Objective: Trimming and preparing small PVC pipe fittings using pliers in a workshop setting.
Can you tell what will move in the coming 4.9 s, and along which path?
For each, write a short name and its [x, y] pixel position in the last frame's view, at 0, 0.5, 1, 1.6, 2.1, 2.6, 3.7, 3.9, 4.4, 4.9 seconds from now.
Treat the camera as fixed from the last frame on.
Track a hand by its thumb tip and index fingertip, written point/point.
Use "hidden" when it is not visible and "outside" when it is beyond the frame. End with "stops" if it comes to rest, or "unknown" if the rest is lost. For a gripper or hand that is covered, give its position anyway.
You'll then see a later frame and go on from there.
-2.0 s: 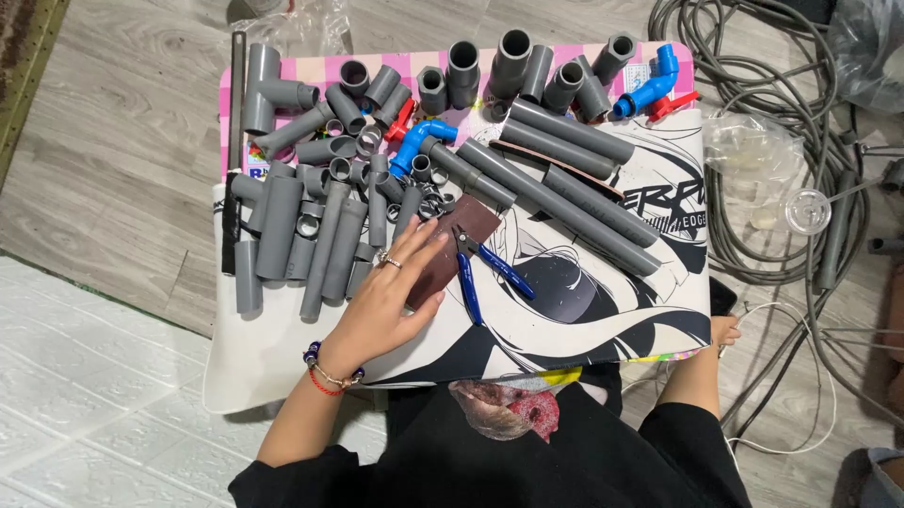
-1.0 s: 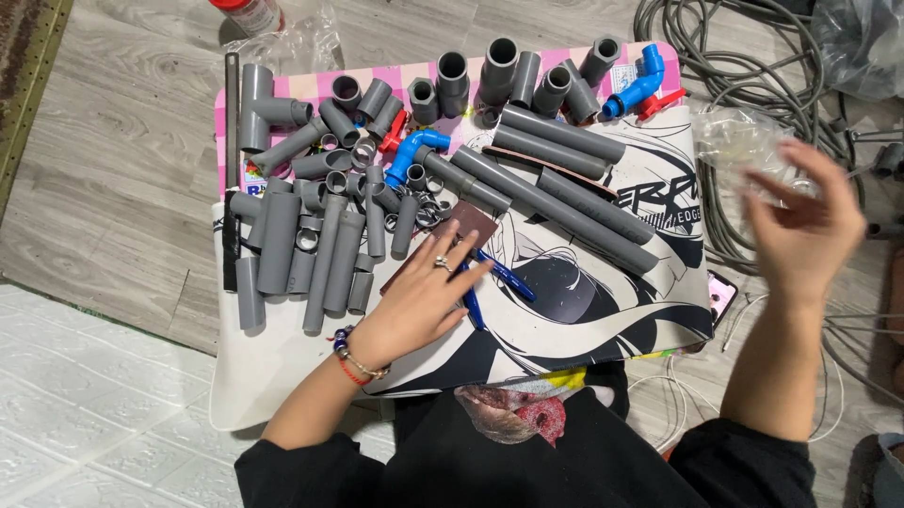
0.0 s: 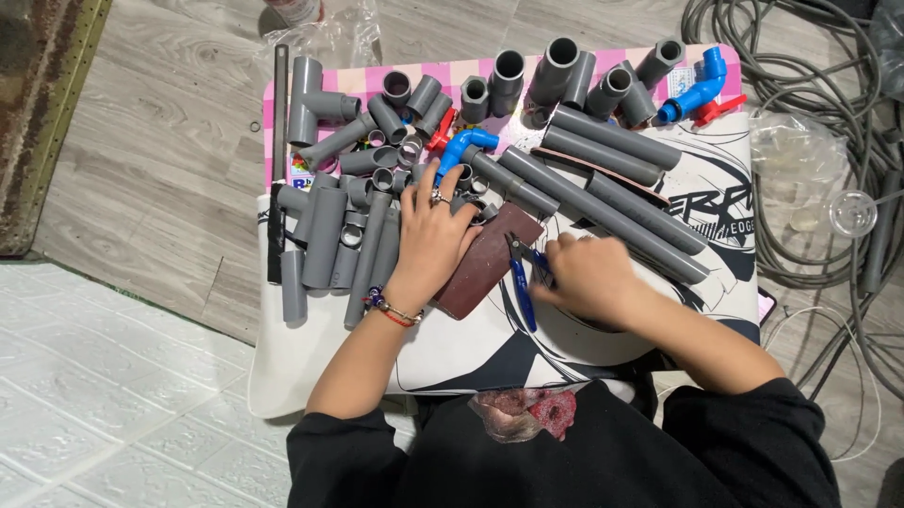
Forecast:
blue-handled cutting pliers: [524, 268] [529, 266] [558, 262] [571, 262] [562, 264] [560, 274] stops
small grey PVC ring: [489, 213] [489, 213] [504, 212] [527, 236] stops
left hand: [477, 228]/[471, 213] [495, 210]/[486, 202] [506, 219]/[501, 208] [530, 248]/[520, 237] [524, 243]/[523, 233] [526, 245]/[517, 237] [522, 243]/[531, 222] stops
right hand: [536, 293]/[563, 255] [558, 257]/[555, 241] [651, 244]/[538, 234] [592, 280]/[542, 260] [567, 286]/[517, 280] [563, 279]/[512, 286] [565, 264]/[514, 282] [569, 262]/[513, 281] [569, 261]/[515, 282] [561, 255]/[521, 285]

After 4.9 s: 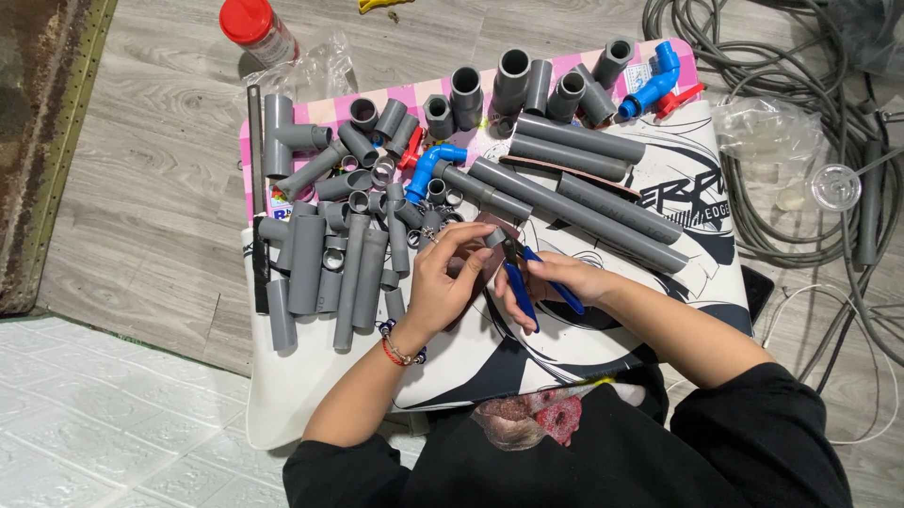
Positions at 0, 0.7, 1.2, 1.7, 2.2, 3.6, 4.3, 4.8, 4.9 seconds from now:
left hand: [489, 248]/[494, 232] [493, 246]/[498, 228] [509, 251]/[503, 233] [505, 245]/[498, 229] [502, 250]/[500, 230] [503, 251]/[501, 238] [501, 252]/[497, 240] [495, 257]/[476, 253] [493, 257]/[474, 254]
right hand: [532, 258]/[499, 291] [524, 259]/[517, 303] [513, 279]/[522, 306] [509, 291]/[511, 298] [507, 297]/[506, 295] [511, 301]/[508, 294] [522, 307]/[508, 292] [515, 304]/[505, 293] [513, 302]/[503, 291]

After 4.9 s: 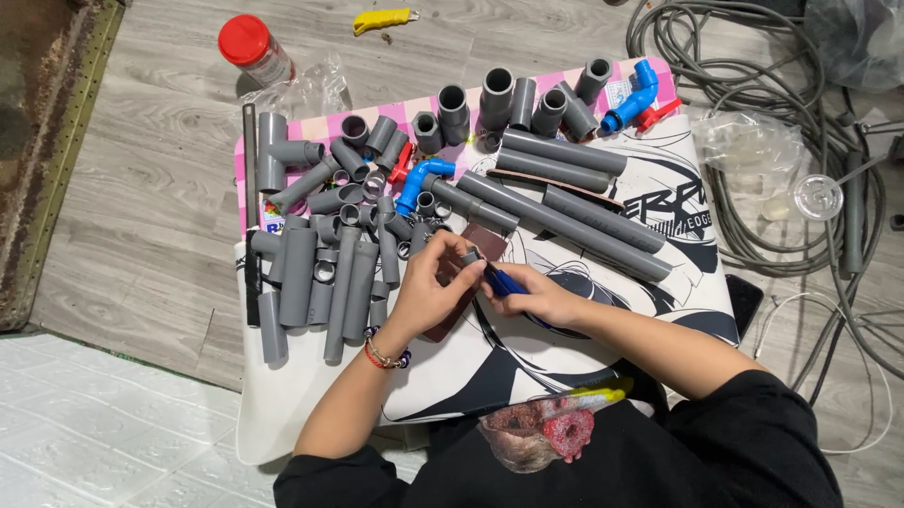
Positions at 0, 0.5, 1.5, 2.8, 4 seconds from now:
blue-handled cutting pliers: [501, 282] [501, 284] [519, 276] [520, 275] [518, 248]
small grey PVC ring: [472, 257] [469, 259] [470, 269] [463, 265] [452, 270]
left hand: [480, 264]/[461, 262] [484, 266]/[474, 276] [494, 262]/[470, 284] [475, 262]/[478, 272] [461, 258]/[476, 265]
right hand: [501, 309]/[491, 298] [505, 314]/[492, 302] [526, 303]/[513, 289] [528, 262]/[526, 279] [549, 222]/[522, 257]

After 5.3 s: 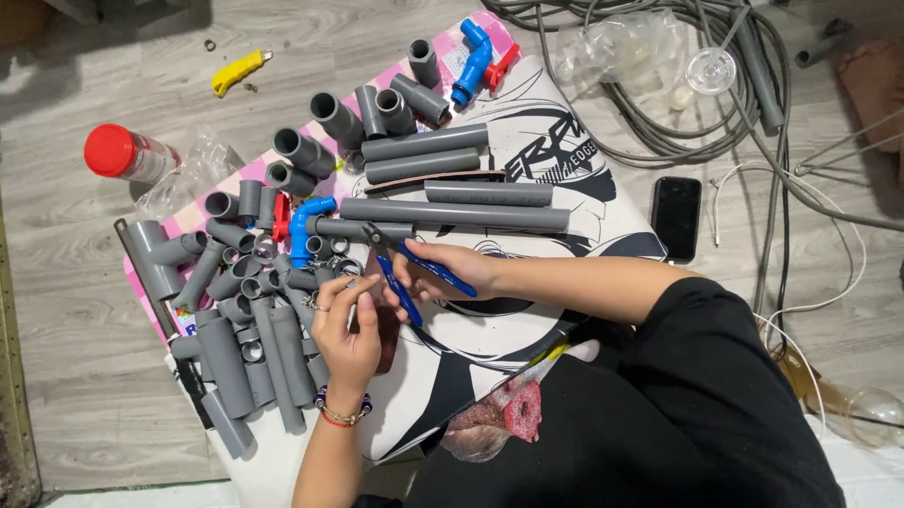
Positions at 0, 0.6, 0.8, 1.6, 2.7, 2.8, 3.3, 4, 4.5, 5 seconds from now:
blue-handled cutting pliers: [401, 264] [407, 265] [406, 251] [413, 259] [425, 286] [423, 285] [428, 286] [423, 287] [422, 286] [437, 294]
right hand: [408, 236]/[406, 283] [407, 259]/[432, 285] [401, 247]/[420, 285] [405, 245]/[414, 293] [405, 287]/[425, 326] [402, 283]/[425, 325] [401, 284]/[420, 317] [405, 302]/[409, 334] [407, 310]/[416, 336] [408, 279]/[398, 338]

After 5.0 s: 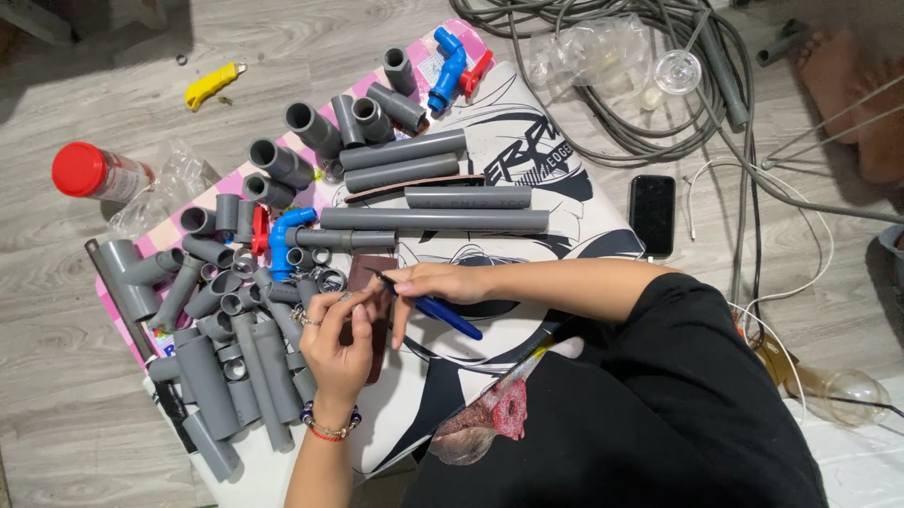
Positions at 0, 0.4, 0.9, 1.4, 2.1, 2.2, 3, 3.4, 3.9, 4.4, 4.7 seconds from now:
blue-handled cutting pliers: [424, 302] [409, 301] [410, 322] [410, 328] [418, 314] [409, 273] [410, 298] [388, 315] [386, 300] [382, 276] [388, 287]
small grey PVC ring: hidden hidden hidden hidden hidden hidden hidden hidden [309, 307] [335, 308] [335, 294]
left hand: [360, 306]/[368, 295] [348, 315]/[352, 300] [340, 316]/[342, 300] [337, 318]/[339, 303] [330, 315]/[333, 299] [332, 315]/[336, 299] [331, 310]/[341, 299] [334, 308]/[345, 296] [288, 309]/[319, 303] [327, 311]/[341, 306] [332, 312]/[354, 304]
right hand: [395, 288]/[387, 347] [416, 319]/[372, 327] [434, 367]/[372, 360] [412, 330]/[356, 322] [406, 314]/[355, 297] [407, 311]/[359, 293] [403, 326]/[358, 318] [410, 355]/[389, 326] [404, 337]/[396, 307] [383, 291]/[363, 272] [379, 289]/[387, 295]

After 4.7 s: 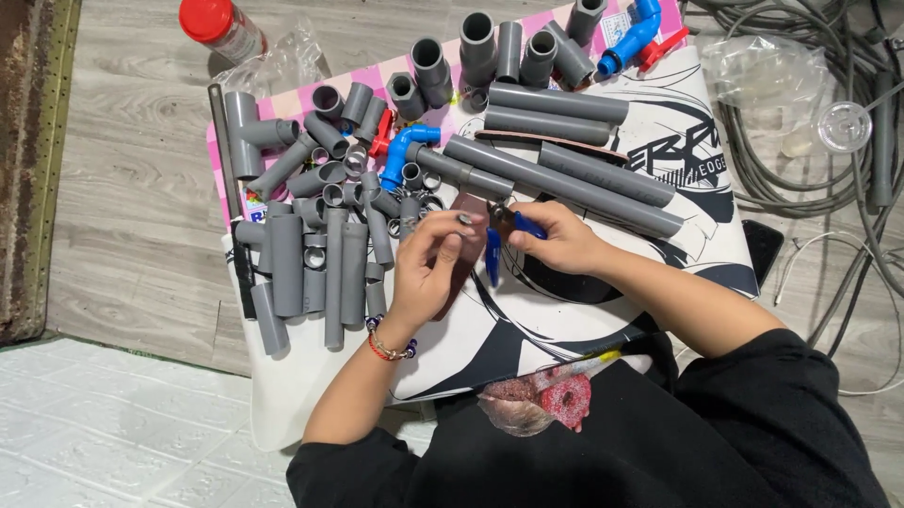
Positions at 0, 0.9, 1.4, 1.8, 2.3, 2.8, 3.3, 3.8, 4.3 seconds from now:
blue-handled cutting pliers: [507, 231] [505, 232] [498, 254] [493, 252] [494, 253] [493, 253] [486, 248] [500, 247] [491, 234]
left hand: [458, 234]/[477, 235] [476, 245]/[475, 242] [458, 231]/[451, 233] [457, 230]/[452, 233] [457, 230]/[453, 233] [456, 231]/[453, 233] [442, 225]/[442, 208] [462, 238]/[451, 226] [447, 214]/[457, 210]
right hand: [500, 230]/[500, 239] [506, 268]/[480, 226] [515, 272]/[498, 273] [512, 275]/[485, 274] [510, 275]/[477, 266] [504, 268]/[485, 272] [486, 263]/[478, 275] [479, 271]/[497, 279] [469, 260]/[503, 275]

